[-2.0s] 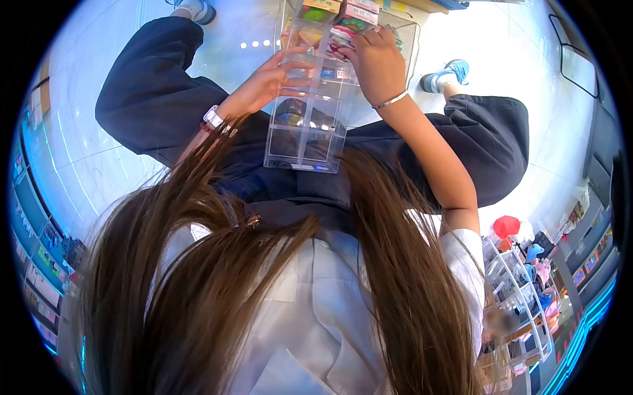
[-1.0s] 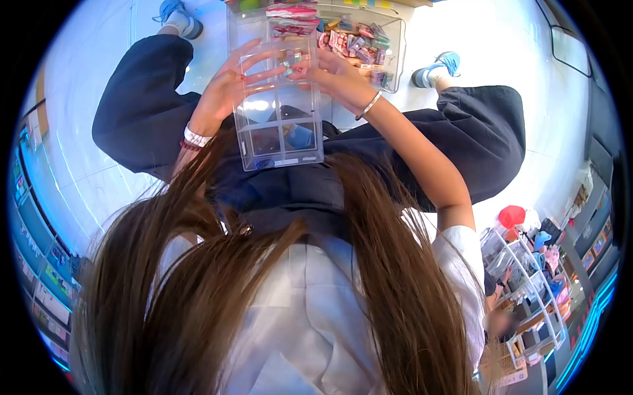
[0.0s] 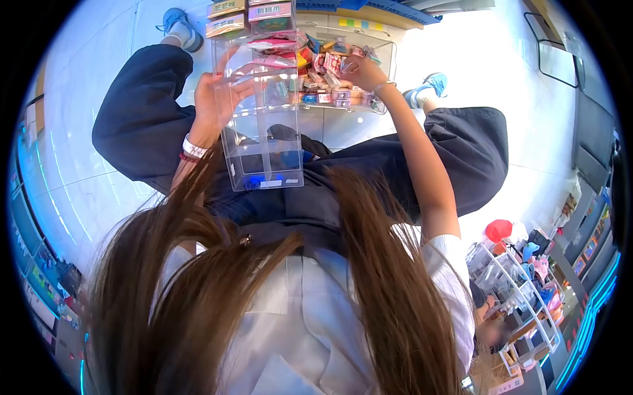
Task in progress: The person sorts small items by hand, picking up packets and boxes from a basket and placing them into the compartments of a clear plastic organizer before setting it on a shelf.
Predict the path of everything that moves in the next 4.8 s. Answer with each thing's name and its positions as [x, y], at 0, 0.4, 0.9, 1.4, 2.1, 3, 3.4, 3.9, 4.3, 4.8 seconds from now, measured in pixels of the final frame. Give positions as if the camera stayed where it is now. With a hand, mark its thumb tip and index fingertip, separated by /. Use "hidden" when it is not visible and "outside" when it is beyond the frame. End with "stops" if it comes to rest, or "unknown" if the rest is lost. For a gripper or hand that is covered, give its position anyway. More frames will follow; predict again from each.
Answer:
clear plastic compartment organizer: [259, 104] [264, 105] [270, 103] [277, 105] [274, 108] stops
pink printed packet: [333, 63] [322, 64] [365, 11] [291, 32] [241, 54] [239, 70] [233, 62] [253, 60] [255, 61] [250, 64]
left hand: [218, 70]/[241, 45] [226, 73]/[245, 51] [232, 72]/[249, 52] [243, 76]/[260, 57] [244, 76]/[258, 58] stops
right hand: [342, 74]/[344, 62] [324, 62]/[335, 59] [385, 15]/[379, 10] [347, 27]/[336, 32] [267, 54]/[264, 37] [262, 70]/[257, 57] [263, 58]/[261, 47] [306, 80]/[301, 67] [310, 72]/[306, 58] [296, 69]/[302, 56]

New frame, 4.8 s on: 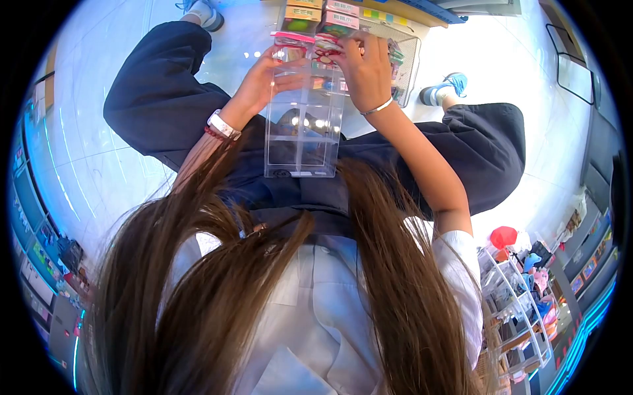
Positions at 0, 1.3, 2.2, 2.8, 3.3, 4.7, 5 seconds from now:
clear plastic compartment organizer: [308, 94] [304, 87] [309, 95] [312, 94] [311, 95] [299, 71] [306, 82]
pink printed packet: hidden [359, 49] [305, 43] [300, 41] [290, 42] [272, 26] [287, 41]
pink printed packet: hidden hidden hidden hidden hidden [391, 52] [421, 9]
left hand: [280, 58]/[292, 43] [273, 54]/[283, 44] [285, 51]/[299, 40] [285, 55]/[298, 44] [288, 55]/[298, 47] [264, 43]/[278, 33] [274, 52]/[290, 41]
right hand: [336, 54]/[344, 43] [347, 49]/[362, 47] [322, 43]/[324, 32] [321, 51]/[316, 42] [297, 56]/[295, 48] [390, 41]/[392, 43] [439, 19]/[439, 28]

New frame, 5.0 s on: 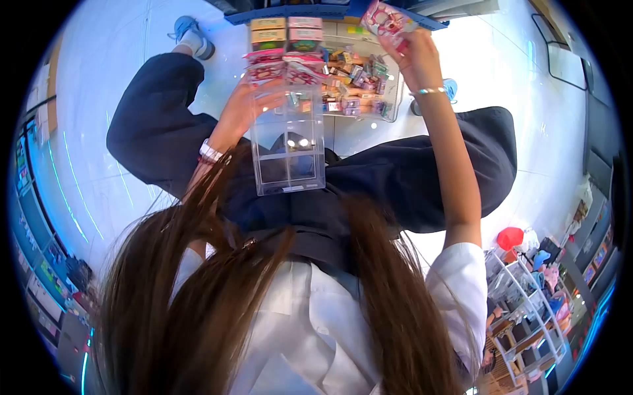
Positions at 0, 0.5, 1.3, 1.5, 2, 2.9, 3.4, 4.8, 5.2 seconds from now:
clear plastic compartment organizer: [287, 109] [293, 118] [295, 121] [293, 119] [245, 105] [248, 107] [250, 106] [260, 106] [259, 98]
pink printed packet: [388, 22] [285, 75] [274, 82] [266, 83] [210, 61] [206, 66] [210, 68] [228, 70] [227, 68]
left hand: [253, 83]/[270, 70] [267, 84]/[278, 69] [262, 87]/[274, 71] [256, 86]/[272, 73] [201, 70]/[223, 57] [198, 76]/[223, 58] [203, 73]/[229, 55] [216, 77]/[235, 62] [216, 74]/[235, 61]
right hand: [408, 29]/[409, 38] [304, 70]/[313, 52] [283, 93]/[273, 83] [274, 92]/[267, 78] [365, 99]/[365, 85] [352, 108]/[353, 98] [353, 110]/[354, 99] [347, 68]/[348, 62] [294, 51]/[306, 43]

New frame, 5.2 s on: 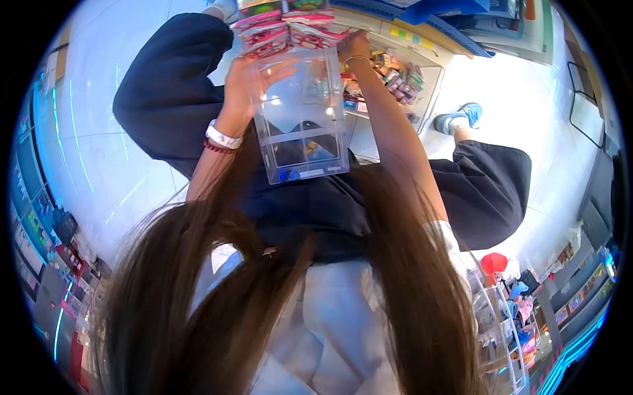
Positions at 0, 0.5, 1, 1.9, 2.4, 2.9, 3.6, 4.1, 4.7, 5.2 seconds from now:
clear plastic compartment organizer: [296, 89] [306, 91] [313, 104] [311, 107] [311, 111] [312, 112] [317, 108] [313, 105] [300, 106] [310, 112]
pink printed packet: [265, 46] [281, 51] [297, 59] [297, 62] [293, 61] [298, 65] [297, 64] hidden hidden [297, 63]
pink printed packet: [343, 38] [360, 47] [434, 83] [328, 101] [332, 104] [338, 98] [394, 121] hidden hidden [347, 102]
left hand: [251, 51]/[276, 40] [266, 59]/[277, 35] [281, 65]/[294, 45] [281, 69]/[295, 44] [279, 64]/[296, 47] [284, 68]/[300, 48] [281, 74]/[305, 63] [316, 32]/[333, 23] [296, 16]/[316, 8] [280, 67]/[298, 42]
right hand: [334, 39]/[348, 34] [355, 44]/[361, 36] [459, 60]/[441, 43] [352, 87]/[343, 75] [344, 88]/[339, 74] [353, 88]/[348, 75] [376, 88]/[379, 80] [366, 93]/[369, 88] [350, 91]/[342, 79] [352, 105]/[349, 89]

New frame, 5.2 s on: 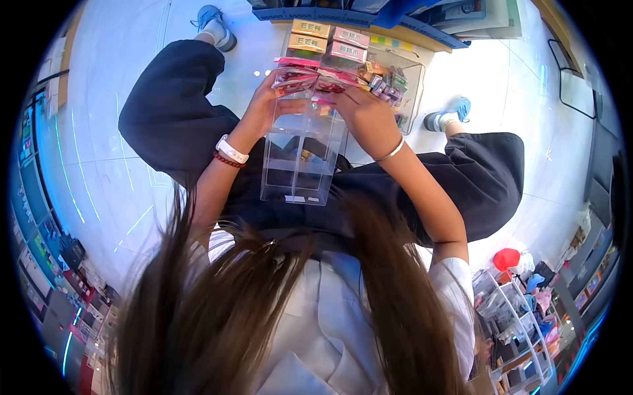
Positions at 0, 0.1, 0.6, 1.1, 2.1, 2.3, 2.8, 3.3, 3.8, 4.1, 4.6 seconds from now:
clear plastic compartment organizer: [309, 118] [307, 119] [282, 104] [257, 109] [304, 128] [308, 123] [310, 123] [313, 123] [310, 122] stops
pink printed packet: [295, 81] [290, 81] [251, 64] [221, 69] [295, 79] [296, 77] hidden hidden hidden hidden hidden
pink printed packet: [329, 94] [327, 92] [296, 61] [262, 65] [339, 89] hidden hidden hidden hidden hidden hidden
blue printed packet: hidden hidden [344, 58] [344, 54] [406, 44] [342, 66] [304, 85] [296, 81] stops
left hand: [283, 85]/[294, 66] [280, 86]/[291, 65] [239, 72]/[261, 58] [207, 80]/[243, 60] [276, 83]/[297, 64] [284, 79]/[298, 63] [288, 84]/[295, 64] [287, 86]/[294, 66] [284, 86]/[295, 67] [287, 84]/[297, 66] [279, 85]/[294, 68]
right hand: [340, 108]/[336, 96] [339, 103]/[336, 89] [378, 59]/[377, 60] [344, 57]/[343, 56] [421, 50]/[416, 40] [353, 71]/[349, 56] [317, 90]/[312, 79] [308, 87]/[306, 74] [303, 84]/[303, 69] [312, 83]/[316, 71] [311, 85]/[314, 74]

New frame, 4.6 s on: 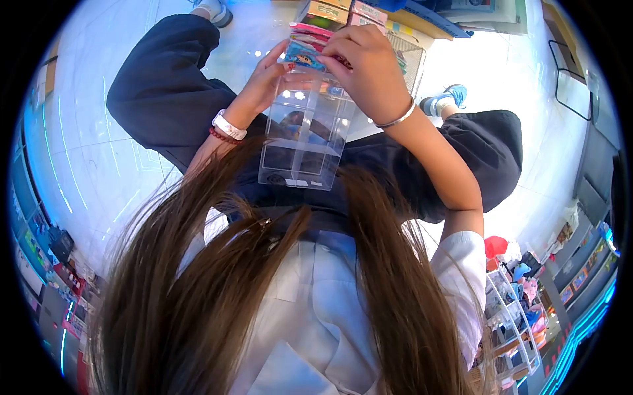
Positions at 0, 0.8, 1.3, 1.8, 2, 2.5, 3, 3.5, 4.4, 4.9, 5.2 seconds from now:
clear plastic compartment organizer: [314, 99] [200, 98] [154, 123] [153, 130] [151, 128] [148, 134] [144, 129] [144, 128] [154, 127] [149, 120] [147, 119]
blue printed packet: [308, 56] [133, 72] [96, 134] [97, 142] [96, 141] [97, 143] hidden hidden hidden hidden hidden
small yellow-green box: hidden hidden hidden hidden hidden hidden [370, 48] [386, 54] hidden hidden hidden
small purple box: hidden hidden hidden hidden hidden hidden hidden hidden [377, 69] [338, 57] [336, 57]
left hand: [288, 59]/[303, 43] [134, 85]/[174, 58] [102, 142]/[126, 100] [105, 144]/[120, 108] [105, 142]/[119, 106] [104, 149]/[120, 110] [103, 155]/[122, 108] [105, 153]/[119, 117] outside outside outside
right hand: [326, 61]/[330, 50] [344, 84]/[348, 67] [305, 80]/[317, 59] [327, 60]/[338, 50] [351, 52]/[361, 46] [320, 51]/[324, 28] [372, 55]/[384, 42] [383, 56]/[392, 69] [376, 75]/[389, 67] [339, 58]/[347, 50] [379, 66]/[383, 68]

